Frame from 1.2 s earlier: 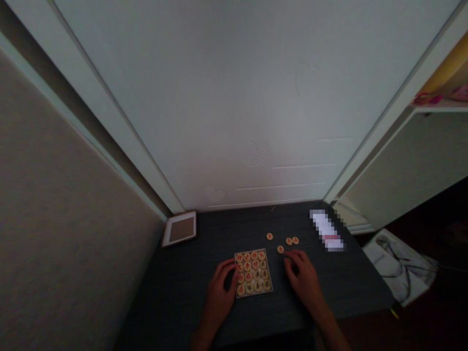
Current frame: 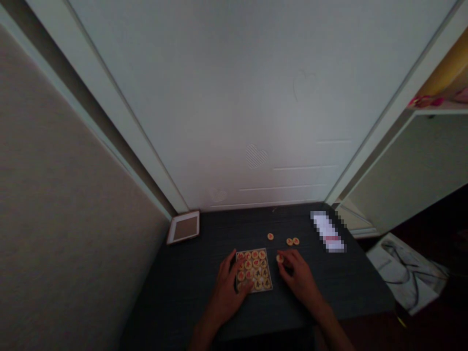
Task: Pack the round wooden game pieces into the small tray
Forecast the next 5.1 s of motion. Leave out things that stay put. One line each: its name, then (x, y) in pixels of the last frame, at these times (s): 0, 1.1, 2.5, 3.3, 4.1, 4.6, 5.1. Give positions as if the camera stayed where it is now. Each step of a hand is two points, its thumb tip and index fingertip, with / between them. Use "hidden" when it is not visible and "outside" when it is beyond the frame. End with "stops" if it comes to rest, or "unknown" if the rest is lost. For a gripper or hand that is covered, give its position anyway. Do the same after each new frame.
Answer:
round wooden game piece: (280, 258) (263, 277) (269, 273) (262, 270) (266, 268) (261, 269) (259, 271)
left hand: (247, 282)/(246, 260) (260, 286)/(263, 274) (239, 286)/(235, 268) (244, 296)/(238, 266) (239, 273)/(238, 260) (243, 271)/(242, 255) (244, 272)/(243, 255)
right hand: (281, 264)/(277, 253) (269, 280)/(263, 271) (270, 273)/(266, 268) (263, 270)/(262, 269) (266, 268)/(265, 266) (261, 269)/(261, 269) (260, 271)/(258, 272)

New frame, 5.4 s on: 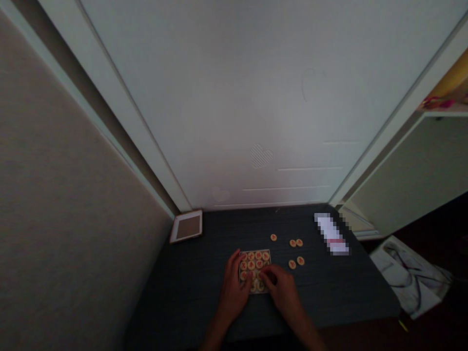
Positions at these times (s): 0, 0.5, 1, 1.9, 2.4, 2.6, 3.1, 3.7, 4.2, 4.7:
round wooden game piece: (301, 260) (301, 260) (301, 260) (301, 260) (273, 275) (267, 278) (266, 282) (266, 279) (270, 276) (263, 281)
left hand: (247, 272)/(246, 255) (248, 272)/(246, 256) (248, 272)/(246, 257) (253, 273)/(254, 262) (274, 279)/(274, 274) (272, 280)/(272, 276) (267, 281)/(270, 276) (267, 281)/(270, 275) (252, 271)/(253, 266) (265, 285)/(269, 279)
right hand: (262, 274)/(260, 276) (266, 278)/(262, 278) (267, 277)/(262, 277) (301, 265)/(300, 257) (277, 287)/(272, 273) (273, 291)/(266, 278) (268, 287)/(265, 275) (270, 278)/(265, 276) (271, 277)/(267, 275) (266, 282)/(264, 278)

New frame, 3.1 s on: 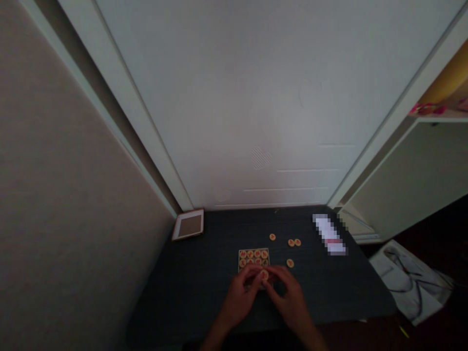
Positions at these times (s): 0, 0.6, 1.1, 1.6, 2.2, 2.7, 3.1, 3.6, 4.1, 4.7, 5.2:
round wooden game piece: (264, 277) (263, 274) (268, 272) (261, 276) (273, 260) (275, 261) (276, 261) (274, 260) (272, 260) (268, 259) (268, 260)
left hand: (264, 275)/(267, 272) (265, 276)/(268, 271) (251, 267)/(252, 263) (263, 279)/(266, 275) (237, 266)/(238, 254) (247, 302)/(242, 253) (247, 296)/(242, 254) stops
right hand: (266, 282)/(263, 271) (267, 273)/(263, 272) (269, 273)/(266, 272) (264, 277)/(262, 274) (274, 262)/(271, 255) (273, 262)/(274, 259) (274, 261)/(273, 259) (270, 269)/(262, 259) (272, 260)/(269, 256) stops

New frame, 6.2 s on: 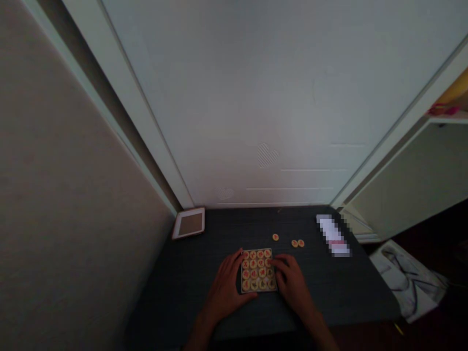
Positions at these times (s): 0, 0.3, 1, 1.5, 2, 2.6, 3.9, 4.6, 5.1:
round wooden game piece: (276, 237) (276, 237) (277, 257) (266, 280) (269, 279) (268, 276) (268, 273) (268, 269) (271, 274)
left hand: (251, 296)/(246, 255) (251, 298)/(246, 255) (242, 269)/(242, 254) (271, 281)/(272, 277) (267, 278)/(270, 274) (269, 281)/(272, 276) (269, 274)/(269, 271) (270, 274)/(270, 264) (273, 277)/(276, 268)
right hand: (280, 272)/(270, 262) (281, 246)/(276, 239) (280, 262)/(277, 250) (271, 290)/(265, 275) (270, 285)/(268, 275) (271, 278)/(269, 278) (277, 273)/(272, 273) (276, 272)/(272, 266) (275, 273)/(271, 272)

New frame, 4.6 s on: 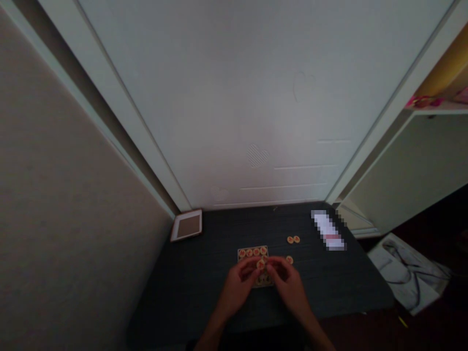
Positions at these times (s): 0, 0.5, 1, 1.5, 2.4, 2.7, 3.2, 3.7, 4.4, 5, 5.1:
round wooden game piece: (261, 264) (263, 269) (273, 266) (258, 275) (257, 270) (261, 270) (263, 276) (251, 278) stops
left hand: (263, 269)/(263, 260) (265, 272)/(269, 263) (240, 268)/(241, 261) (241, 278)/(241, 270) (257, 275)/(259, 266) (260, 274)/(264, 266) (237, 275)/(239, 269) (241, 280)/(242, 274) (242, 278)/(241, 267) (244, 276)/(242, 261) (243, 273)/(240, 261)
right hand: (268, 267)/(266, 262) (267, 267)/(265, 268) (274, 266)/(270, 262) (258, 274)/(255, 272) (261, 274)/(260, 269) (263, 273)/(262, 268) (263, 275)/(262, 276) (253, 280)/(252, 281) (261, 289)/(250, 284) (287, 264)/(286, 258) (287, 264)/(288, 256)

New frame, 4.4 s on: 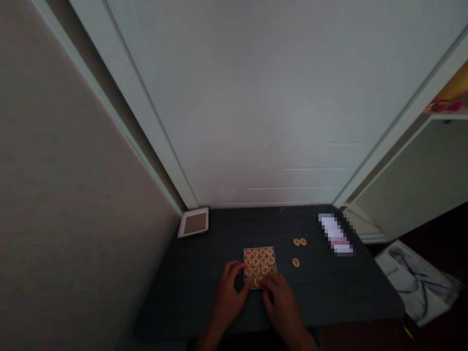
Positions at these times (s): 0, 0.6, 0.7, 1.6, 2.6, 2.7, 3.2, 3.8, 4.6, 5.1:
round wooden game piece: (295, 262) (296, 262) (296, 263) (272, 277) (277, 273) (277, 272) (272, 270) (273, 270) (274, 270) hidden
round wooden game piece: (296, 242) (296, 242) (296, 242) (296, 242) (296, 242) (296, 242) (296, 242) (296, 242) (295, 244) (277, 271)
left hand: (249, 278)/(248, 267) (251, 276)/(249, 261) (250, 273)/(247, 260) (273, 274)/(278, 271) (247, 267)/(248, 263) (247, 269)/(248, 264) (248, 270)/(250, 264) (274, 273)/(278, 272) (268, 264)/(272, 261) (281, 269)/(283, 271)
right hand: (268, 290)/(257, 284) (295, 267)/(294, 260) (295, 266)/(295, 258) (273, 284)/(268, 271) (277, 271)/(275, 269) (276, 270)/(274, 270) (273, 268)/(272, 270) (303, 249)/(302, 244) (296, 249)/(294, 242) (280, 282)/(276, 270)

